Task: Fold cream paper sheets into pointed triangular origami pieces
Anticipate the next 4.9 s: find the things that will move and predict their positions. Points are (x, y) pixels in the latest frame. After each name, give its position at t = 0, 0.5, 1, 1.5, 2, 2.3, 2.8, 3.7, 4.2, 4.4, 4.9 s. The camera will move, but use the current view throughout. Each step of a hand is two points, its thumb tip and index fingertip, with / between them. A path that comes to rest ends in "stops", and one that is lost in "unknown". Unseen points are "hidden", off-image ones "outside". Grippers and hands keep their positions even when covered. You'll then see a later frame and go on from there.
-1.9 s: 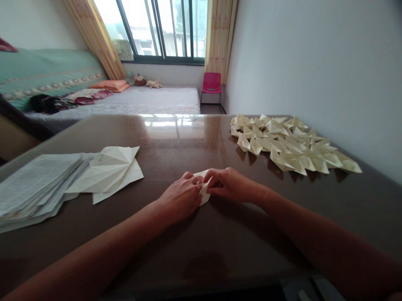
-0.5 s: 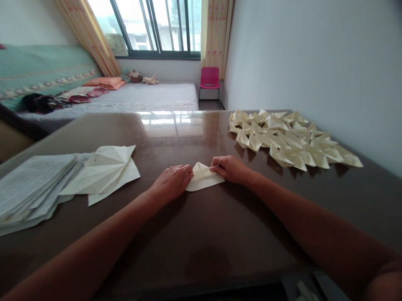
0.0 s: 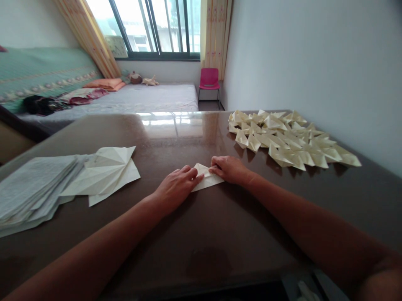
cream origami paper: (204, 177) (203, 178) (204, 177) (203, 178) (201, 180) (195, 190) (198, 160) (203, 168) stops
left hand: (197, 184)/(205, 178) (193, 186)/(200, 180) (187, 186)/(185, 190) (188, 180)/(186, 184) (193, 183)/(189, 183) (196, 176)/(196, 172) (190, 165)/(187, 153) (192, 166)/(195, 166) (191, 165)/(194, 162) (192, 168)/(199, 164) (195, 180)/(205, 171)
right hand: (211, 169)/(214, 168) (218, 183)/(213, 180) (219, 174)/(222, 174) (215, 172)/(219, 170) (214, 170)/(215, 169) (205, 172)/(208, 168) (210, 166)/(210, 165) (217, 168)/(217, 168) (218, 168)/(216, 166) (217, 169)/(216, 166) (213, 174)/(207, 171)

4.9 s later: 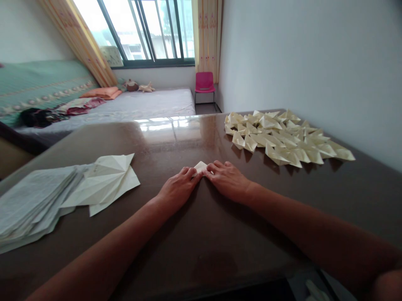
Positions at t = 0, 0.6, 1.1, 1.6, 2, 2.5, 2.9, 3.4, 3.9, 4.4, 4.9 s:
cream origami paper: (201, 169) (204, 170) (205, 175) (204, 176) (205, 176) (204, 176) (205, 178) (204, 178) (203, 179) (204, 179) (200, 172)
left hand: (194, 183)/(204, 174) (193, 180)/(200, 175) (202, 180)/(202, 178) (201, 184)/(201, 183) (201, 185)/(204, 182) (201, 185)/(204, 180) (201, 183)/(203, 181) (201, 179)/(203, 177) (201, 178)/(202, 171) (203, 180)/(200, 174) (204, 186)/(206, 183)
right hand: (212, 177)/(206, 173) (218, 166)/(218, 164) (213, 176)/(212, 170) (215, 182)/(213, 171) (215, 181)/(212, 170) (214, 178)/(208, 177) (214, 183)/(208, 176) (211, 174)/(207, 169) (208, 178)/(208, 178) (207, 181)/(205, 181) (210, 179)/(210, 173)

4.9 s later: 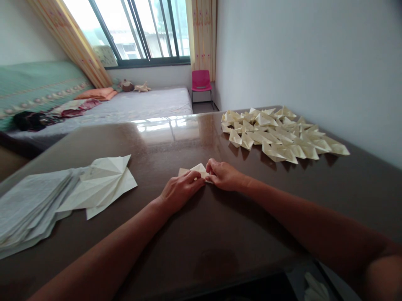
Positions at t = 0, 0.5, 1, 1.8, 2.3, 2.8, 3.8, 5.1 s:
cream origami paper: (197, 171) (200, 173) (201, 181) (205, 186) (206, 183) (204, 185) stops
left hand: (201, 185)/(203, 182) (210, 197)/(209, 184) (183, 188)/(195, 188) (206, 193)/(200, 186) (205, 189)/(201, 185) (202, 182)/(198, 185) (205, 180)/(200, 179) (208, 193)/(204, 185)
right hand: (208, 178)/(207, 172) (210, 186)/(208, 185) (217, 166)/(212, 166) (213, 182)/(210, 180) (217, 183)/(209, 180) (219, 182)/(207, 174) (216, 184)/(212, 173) (216, 183)/(209, 183)

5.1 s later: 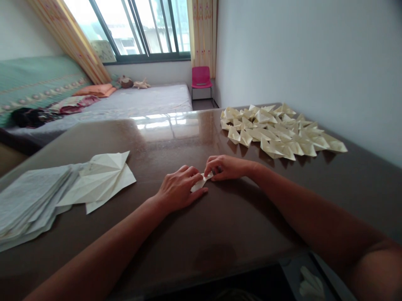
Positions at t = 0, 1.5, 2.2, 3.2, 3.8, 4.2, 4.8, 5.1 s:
cream origami paper: (201, 181) (202, 174) (198, 179) (183, 166) (193, 167) (194, 166) (197, 170) (197, 173)
left hand: (206, 189)/(202, 181) (197, 181)/(200, 177) (195, 186)/(194, 186) (194, 169)/(192, 178) (193, 168)/(195, 171) (196, 167)/(196, 165) (196, 169)/(195, 169) (193, 169)/(192, 166)
right hand: (214, 179)/(207, 178) (205, 173)/(205, 175) (213, 181)/(211, 182) (198, 175)/(198, 174) (192, 173)/(196, 165) (198, 171)/(194, 164) (199, 168)/(197, 164) (200, 167)/(197, 161)

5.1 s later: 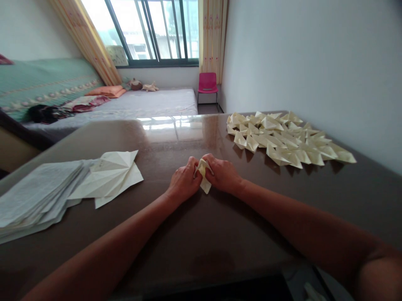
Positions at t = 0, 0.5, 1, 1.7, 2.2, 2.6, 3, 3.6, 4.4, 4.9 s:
left hand: (199, 171)/(199, 168) (200, 174)/(199, 171) (202, 173)/(200, 171) (202, 182)/(202, 183) (202, 185)/(208, 181) (201, 185)/(203, 183) (202, 181)/(204, 182) (202, 172)/(203, 168) (194, 184)/(199, 182) (199, 180)/(199, 178)
right hand: (206, 169)/(203, 163) (207, 170)/(209, 167) (209, 169)/(208, 166) (223, 178)/(214, 179) (219, 176)/(211, 178) (221, 182)/(211, 186) (215, 187)/(211, 180) (210, 170)/(210, 168) (220, 185)/(219, 186) (209, 176)/(211, 172)

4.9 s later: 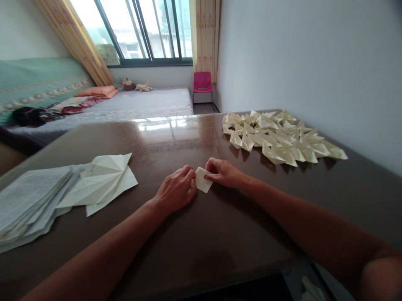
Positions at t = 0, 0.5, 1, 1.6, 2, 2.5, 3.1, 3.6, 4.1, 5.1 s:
cream origami paper: (203, 179) (199, 166) (200, 175) (201, 174) (201, 173) (200, 173) (201, 174) (197, 174) (198, 178) (195, 175)
left hand: (195, 182)/(195, 179) (192, 169)/(189, 170) (195, 180)/(198, 181) (195, 172)/(198, 171) (195, 174)/(200, 169) (194, 183)/(199, 178) (189, 183)/(194, 182) (193, 182)/(189, 174) (191, 179)/(188, 178) (187, 169)/(189, 171)
right hand: (206, 178)/(207, 173) (200, 176)/(204, 166) (207, 177)/(206, 176) (208, 173)/(206, 173) (206, 171)/(206, 170) (209, 177)/(207, 177) (213, 178)/(213, 179) (207, 180)/(205, 172) (206, 178)/(204, 178) (203, 171)/(204, 174)

